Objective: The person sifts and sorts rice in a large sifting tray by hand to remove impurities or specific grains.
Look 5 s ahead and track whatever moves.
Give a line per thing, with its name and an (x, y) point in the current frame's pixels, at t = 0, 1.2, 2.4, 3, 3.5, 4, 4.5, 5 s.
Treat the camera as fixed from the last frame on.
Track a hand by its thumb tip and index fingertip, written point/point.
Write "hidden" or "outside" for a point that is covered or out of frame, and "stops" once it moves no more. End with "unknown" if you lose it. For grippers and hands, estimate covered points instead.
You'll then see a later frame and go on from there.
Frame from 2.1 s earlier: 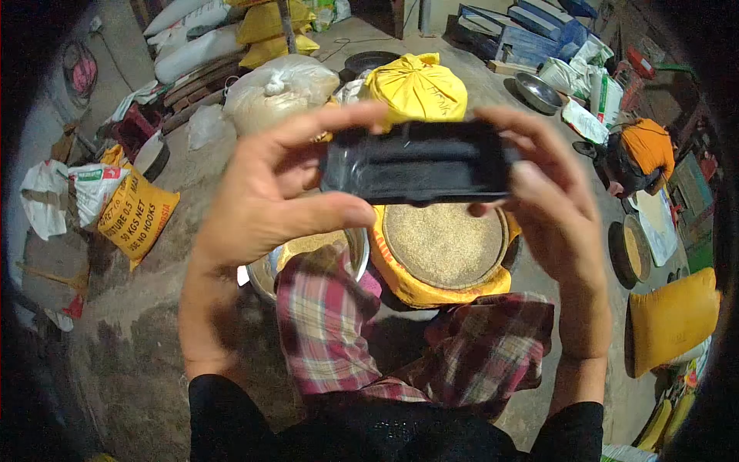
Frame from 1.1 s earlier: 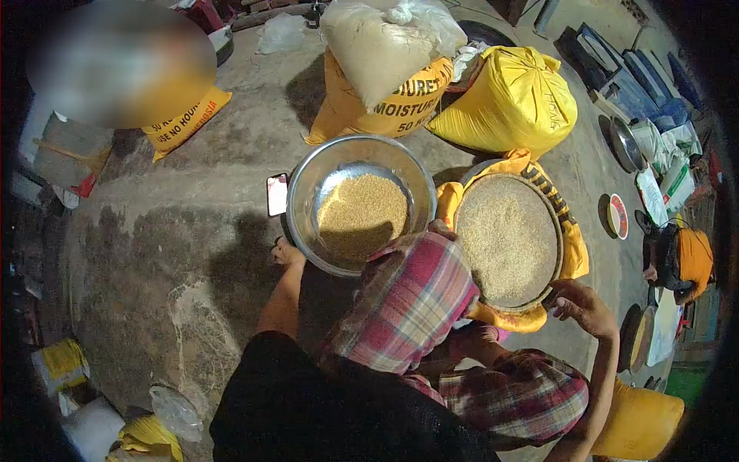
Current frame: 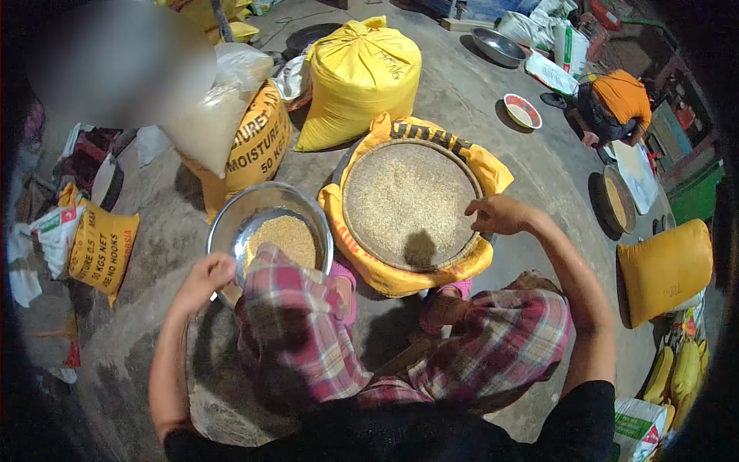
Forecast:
left hand: (236, 270)/(234, 271) (376, 170)/(374, 169) (372, 178)/(374, 176) (373, 173)/(370, 174) (371, 169)/(371, 173) (364, 181)/(363, 180) (371, 174)/(371, 174) (366, 183)/(364, 182)
right hand: (472, 228)/(468, 213) (414, 172)/(418, 171) (421, 162)/(422, 163) (434, 160)/(435, 161) (401, 173)/(404, 175) (399, 165)/(398, 168) (382, 176)/(383, 176) (378, 182)/(379, 178)

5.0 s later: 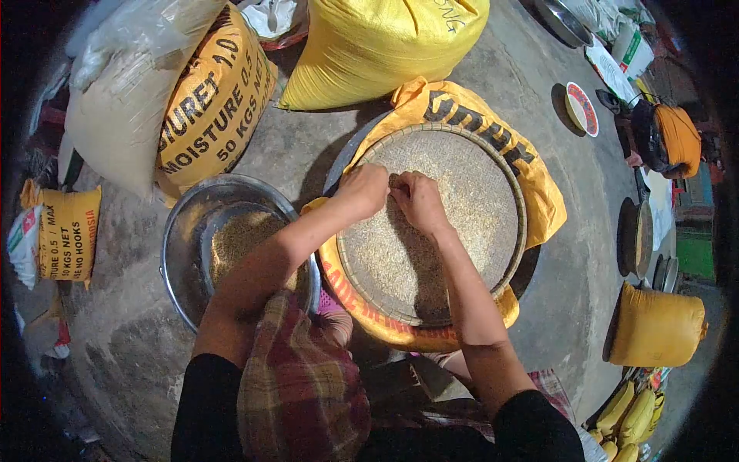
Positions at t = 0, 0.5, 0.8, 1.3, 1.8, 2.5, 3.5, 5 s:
left hand: (378, 189)/(374, 187) (374, 186)/(375, 180) (372, 206)/(368, 205) (369, 199)/(368, 197) (369, 190)/(373, 188) (368, 208)/(365, 204) (381, 215)/(386, 222) (370, 259)/(374, 248)
right hand: (395, 191)/(397, 184) (393, 192)/(397, 186) (392, 194)/(396, 190) (391, 189)/(394, 183) (408, 187)/(410, 186) (400, 196)/(406, 196) (397, 225)/(397, 224) (408, 242)/(410, 239)

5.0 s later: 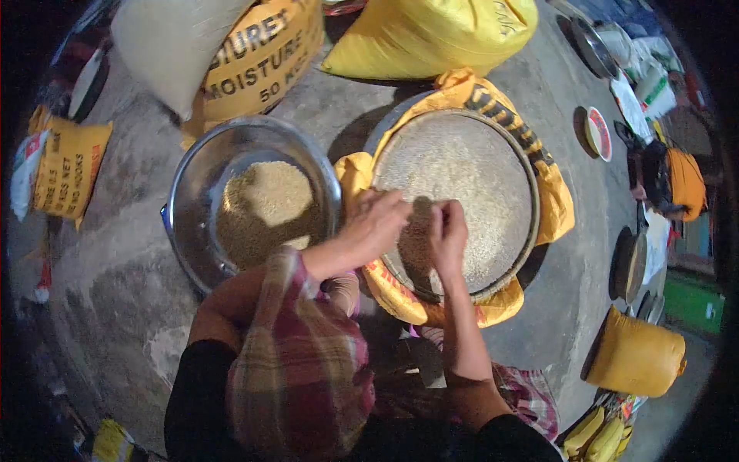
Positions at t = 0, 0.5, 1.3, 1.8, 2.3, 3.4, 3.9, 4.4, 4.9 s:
left hand: (399, 221)/(405, 211) (414, 214)/(425, 227) (405, 196)/(408, 191) (401, 162)/(402, 156) (414, 157)/(416, 157) (423, 186)/(416, 180) (431, 178)/(429, 188) (422, 191)/(434, 208) (422, 216)/(432, 227)
right hand: (436, 212)/(439, 209) (443, 225)/(446, 221) (430, 187)/(433, 181) (415, 164)/(416, 155) (427, 168)/(429, 157) (476, 168)/(476, 172) (469, 161)/(473, 159) (442, 207)/(444, 199) (505, 161)/(510, 163)

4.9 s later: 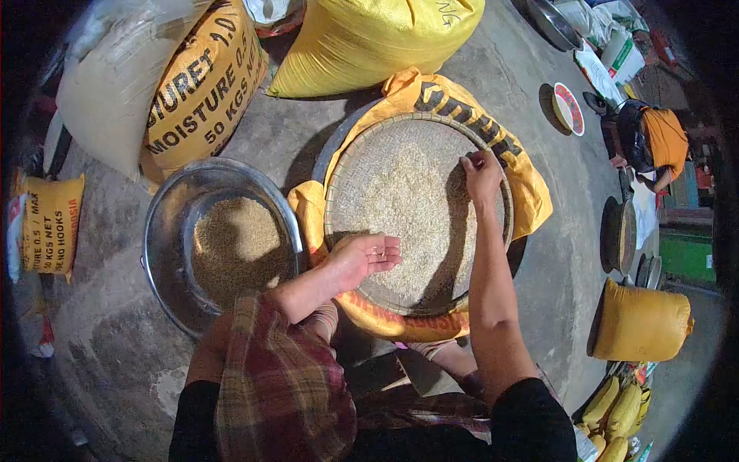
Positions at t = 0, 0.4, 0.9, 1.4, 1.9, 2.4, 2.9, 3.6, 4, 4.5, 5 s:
left hand: (382, 235)/(396, 243) (375, 226)/(390, 237) (378, 234)/(392, 242) (379, 228)/(392, 235) (377, 229)/(390, 236) (378, 244)/(394, 251) (377, 248)/(392, 254) stops
right hand: (467, 158)/(473, 159) (444, 184)/(447, 188) (459, 178)/(472, 174) (452, 181)/(455, 180) (434, 194)/(439, 196) (462, 149)/(467, 151) (449, 151)/(450, 144) (442, 171)/(440, 145) (469, 186)/(467, 164) (453, 174)/(458, 157) (446, 181)/(443, 166)

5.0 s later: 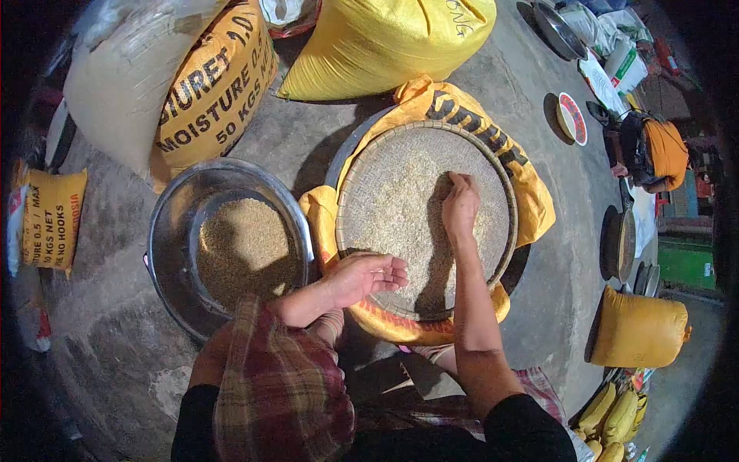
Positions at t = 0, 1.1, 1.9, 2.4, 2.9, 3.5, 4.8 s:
left hand: (389, 256)/(404, 264) (383, 217)/(399, 225) (274, 249)/(261, 233) (285, 222)/(287, 220) (350, 199)/(365, 198) (281, 214)/(299, 215) (366, 222)/(366, 220)
right hand: (454, 189)/(452, 174) (416, 232)/(414, 218) (436, 175)/(440, 171) (420, 176)/(420, 173) (415, 225)/(414, 226) (451, 209)/(452, 200) (395, 208)/(396, 204)

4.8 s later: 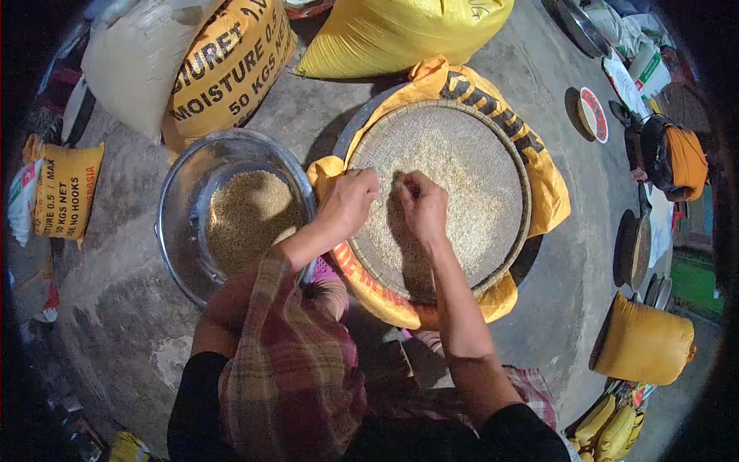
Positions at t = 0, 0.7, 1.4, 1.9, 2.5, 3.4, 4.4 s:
left hand: (372, 195)/(372, 192) (362, 188)/(361, 183) (363, 183)/(365, 173) (365, 174)/(370, 173) (355, 176)/(368, 185) (287, 213)/(281, 191) (396, 210)/(409, 220)
right hand: (403, 184)/(404, 180) (406, 198)/(408, 194) (370, 221)/(373, 206) (364, 226)/(363, 218) (385, 222)/(394, 216) (500, 204)/(503, 203) (464, 196)/(467, 187)

